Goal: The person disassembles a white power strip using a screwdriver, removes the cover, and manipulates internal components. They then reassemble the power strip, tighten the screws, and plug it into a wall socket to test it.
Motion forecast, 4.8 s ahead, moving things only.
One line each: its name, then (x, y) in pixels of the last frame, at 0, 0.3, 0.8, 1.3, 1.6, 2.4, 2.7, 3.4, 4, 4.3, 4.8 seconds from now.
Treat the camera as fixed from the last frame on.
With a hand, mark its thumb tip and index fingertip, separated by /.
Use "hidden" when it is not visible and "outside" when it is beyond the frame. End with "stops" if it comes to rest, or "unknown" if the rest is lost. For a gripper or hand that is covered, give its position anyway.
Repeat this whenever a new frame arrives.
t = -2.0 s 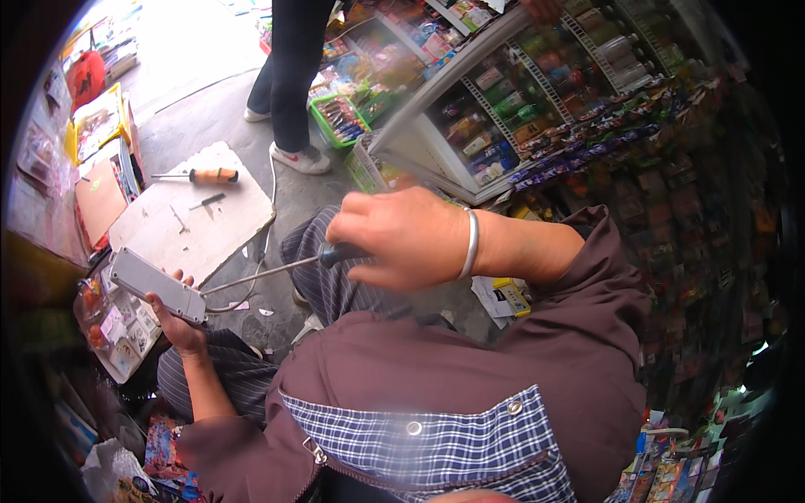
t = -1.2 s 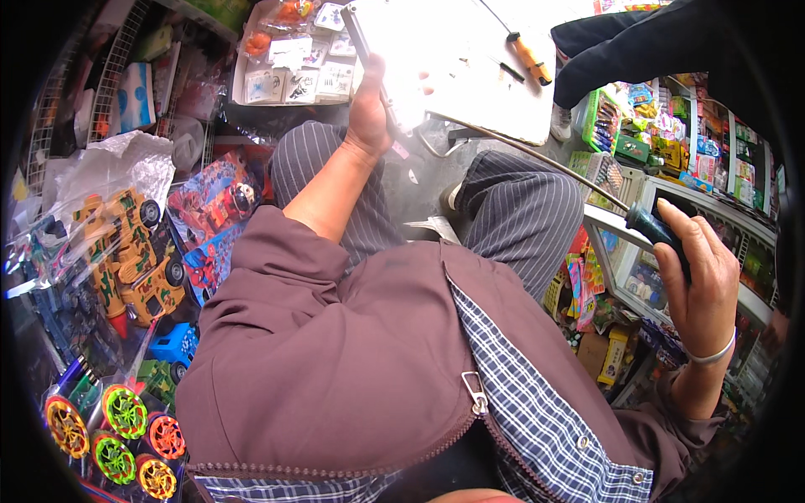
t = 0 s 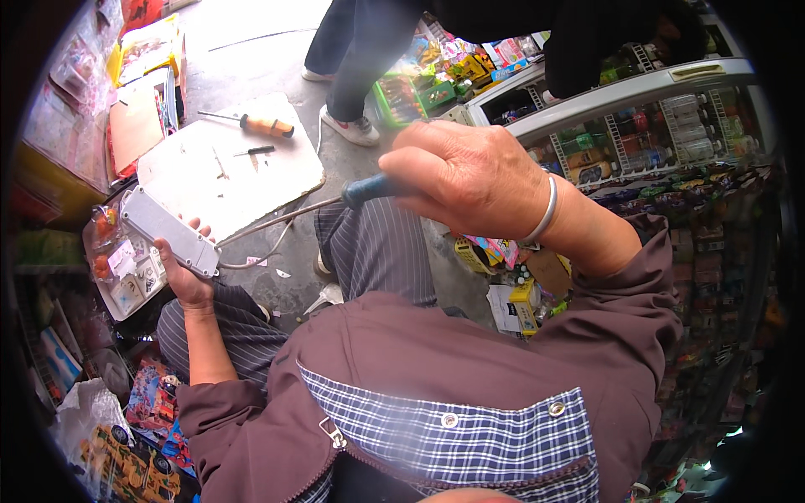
white power strip: (171, 233) (168, 233) (168, 229) (157, 248) (161, 245) (159, 241) (162, 243) (165, 240) (176, 242) (169, 237) (169, 241)
long screwdriver with dark teal handle: (321, 205) (328, 210) (327, 220) (315, 252) (320, 254) (324, 247) (323, 264) (324, 248) (324, 255) (320, 244) (328, 256)
left hand: (155, 242)/(179, 216) (153, 246)/(175, 218) (160, 245)/(182, 217) (147, 264)/(164, 234) (149, 259)/(165, 227) (182, 248)/(175, 230) (182, 251)/(175, 231) (186, 251)/(179, 229) (195, 252)/(185, 232) (190, 248)/(184, 229) (197, 254)/(184, 232)
right hand: (408, 200)/(404, 171) (397, 200)/(393, 177) (405, 199)/(399, 193) (375, 245)/(369, 230) (381, 247)/(375, 241) (388, 251)/(385, 230) (389, 256)/(380, 247) (389, 250)/(381, 234) (386, 241)/(382, 242) (395, 248)/(385, 229) (397, 241)/(391, 246)

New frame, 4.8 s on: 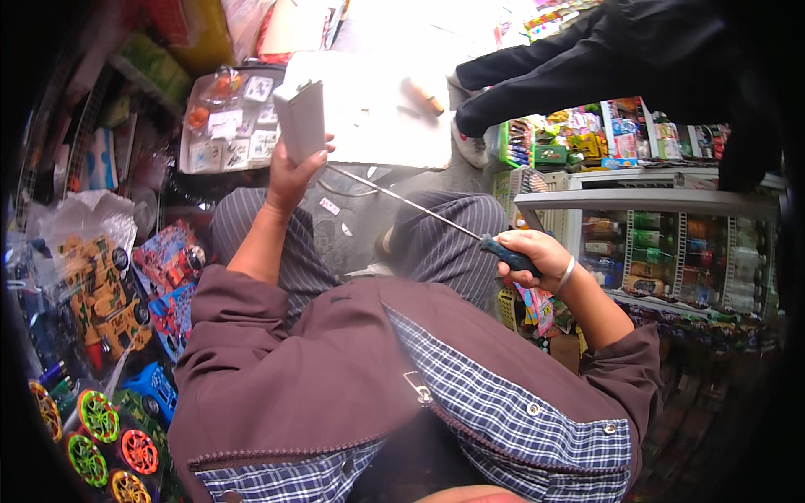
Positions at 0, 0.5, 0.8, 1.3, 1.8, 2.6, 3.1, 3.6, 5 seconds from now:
white power strip: (302, 126) (303, 113) (303, 110) (305, 111) (302, 109) (274, 120) (272, 130) (284, 130) (314, 129)
long screwdriver with dark teal handle: (440, 219) (424, 210) (423, 195) (425, 197) (422, 192) (416, 123) (371, 97) (352, 100) (352, 100)
left hand: (322, 152)/(319, 128) (322, 147)/(322, 128) (321, 144)/(321, 125) (322, 145)/(323, 126) (323, 141)/(325, 121) (294, 137)/(297, 123) (290, 138)/(295, 126) (285, 129)/(305, 118) (308, 121)/(332, 116)
right hand: (503, 237)/(490, 241) (502, 232)/(492, 234) (514, 230)/(508, 213) (505, 239)/(501, 215) (511, 237)/(502, 207) (479, 179)/(477, 163) (414, 142)/(421, 126) (368, 130)/(370, 125) (328, 173)/(338, 167)

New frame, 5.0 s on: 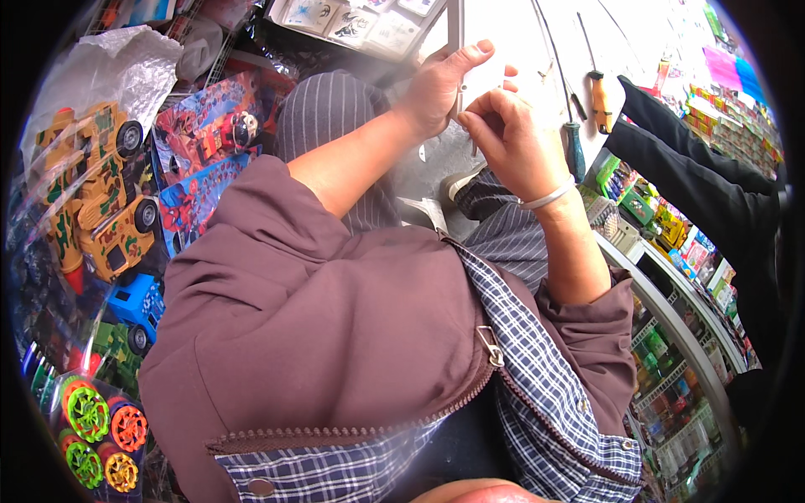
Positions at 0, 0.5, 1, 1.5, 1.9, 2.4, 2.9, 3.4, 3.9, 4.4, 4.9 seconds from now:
white power strip: (478, 57) (476, 62) (457, 39) (453, 26) (454, 28) (462, 30) (470, 28) (452, 20) (451, 22) (447, 19) (445, 16)
long screwdriver with dark teal handle: (561, 78) (561, 78) (561, 68) (564, 195) (554, 226) (561, 232) (587, 251) stops
left hand: (480, 46)/(505, 55) (476, 37)/(500, 52) (451, 19)/(487, 30) (450, 10)/(484, 18) (455, 12)/(482, 19) (463, 18)/(485, 20) (479, 28)/(493, 35) (473, 29)/(478, 30) (468, 29)/(477, 27) (465, 28)/(474, 26) (469, 23)/(475, 30)
right hand: (468, 118)/(482, 118) (491, 110)/(499, 106) (565, 142)/(580, 121) (593, 299)/(601, 265) (590, 313)/(600, 283) (603, 317)/(611, 285) (635, 333)/(645, 302) (635, 336)/(653, 317) (633, 337)/(657, 314) (637, 337)/(663, 317) (635, 340)/(658, 326)

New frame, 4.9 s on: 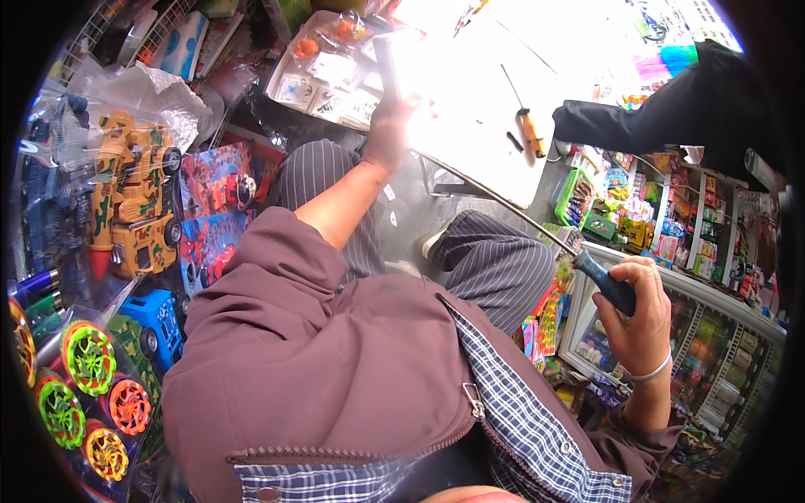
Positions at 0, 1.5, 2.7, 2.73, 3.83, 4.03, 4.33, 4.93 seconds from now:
white power strip: (400, 88) (409, 98) (413, 101) (412, 102) (421, 106) (417, 103) (428, 107) (433, 113)
long screwdriver with dark teal handle: (533, 223) (529, 240) (533, 244) (533, 243) (513, 251) (499, 256) (505, 267) (494, 263)
left hand: (418, 90)/(423, 95) (417, 106)/(420, 100) (420, 111)/(424, 107) (420, 111)/(424, 107) (426, 122)/(429, 110) (423, 126)/(426, 113) (435, 125)/(434, 114) (439, 131)/(435, 121)
right hand: (606, 292)/(618, 268) (583, 287)/(584, 274) (569, 292)/(580, 272) (569, 291)/(581, 274) (558, 291)/(551, 277) (551, 294)/(539, 286) (539, 313)/(538, 292) (536, 305)/(529, 288)

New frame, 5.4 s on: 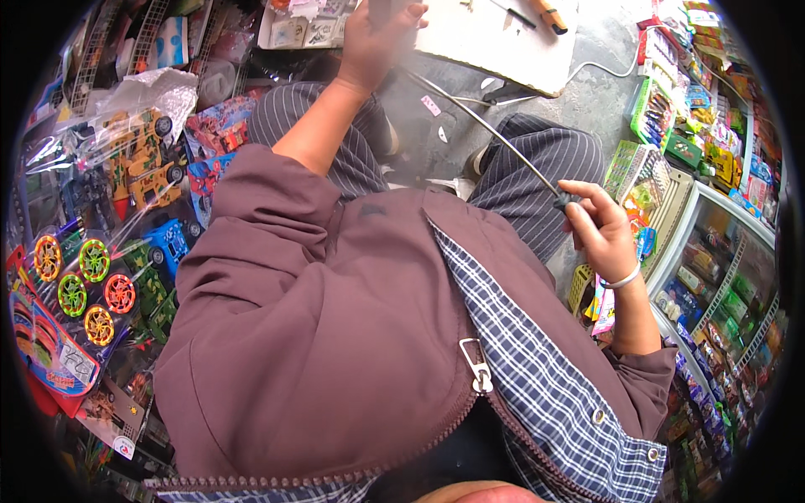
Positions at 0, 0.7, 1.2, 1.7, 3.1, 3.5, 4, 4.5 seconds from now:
white power strip: (392, 18) outside (393, 7) stops
long screwdriver with dark teal handle: (509, 147) (557, 100) (625, 148) (660, 156) (639, 91) (643, 103) stops
left hand: (408, 8)/(412, 1) outside (392, 32)/(382, 26) (422, 141)/(416, 140) (432, 132)/(437, 126) (405, 28)/(397, 22) (406, 37)/(402, 30) (380, 14)/(373, 10)
right hand: (572, 205)/(564, 186) (566, 187)/(570, 180) (591, 180)/(589, 176) (603, 201)/(596, 204) (583, 171)/(580, 171) (583, 176)/(581, 175) unknown

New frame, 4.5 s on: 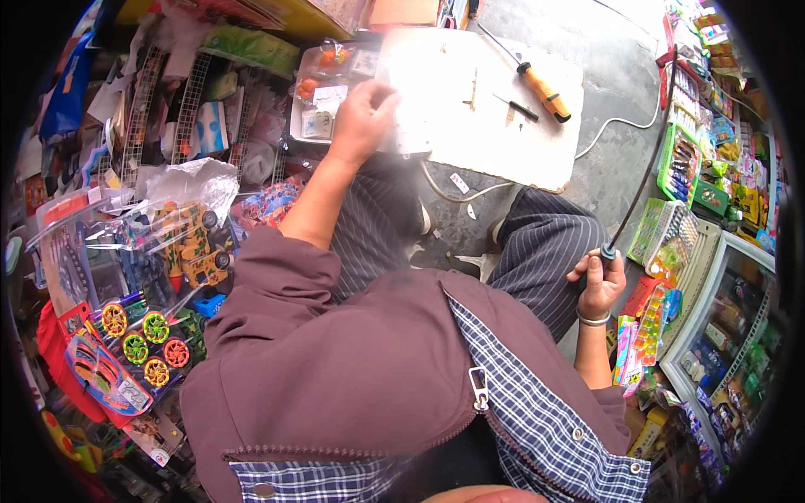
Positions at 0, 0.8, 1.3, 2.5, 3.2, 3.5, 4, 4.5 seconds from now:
white power strip: (410, 93) (421, 116) (402, 147) (353, 153) (364, 152) (367, 149) (367, 144) (365, 142)
long screwdriver with dark teal handle: (650, 167) (451, 66) (448, 100) (488, 231) (502, 259) (504, 262) (476, 246) (474, 251)
left hand: (401, 101)/(396, 96) (423, 148)/(409, 137) (417, 166)/(420, 158) (379, 169)/(376, 157) (389, 171)/(375, 153) (393, 170)/(381, 153) (391, 165)/(375, 146) (392, 166)/(376, 147)
right hand: (590, 255)/(592, 253) (443, 151)/(452, 144) (461, 190)/(464, 175) (547, 311)/(551, 280) (558, 326)/(555, 295) (564, 313)/(549, 292) (547, 304)/(561, 274) (548, 310)/(563, 277)

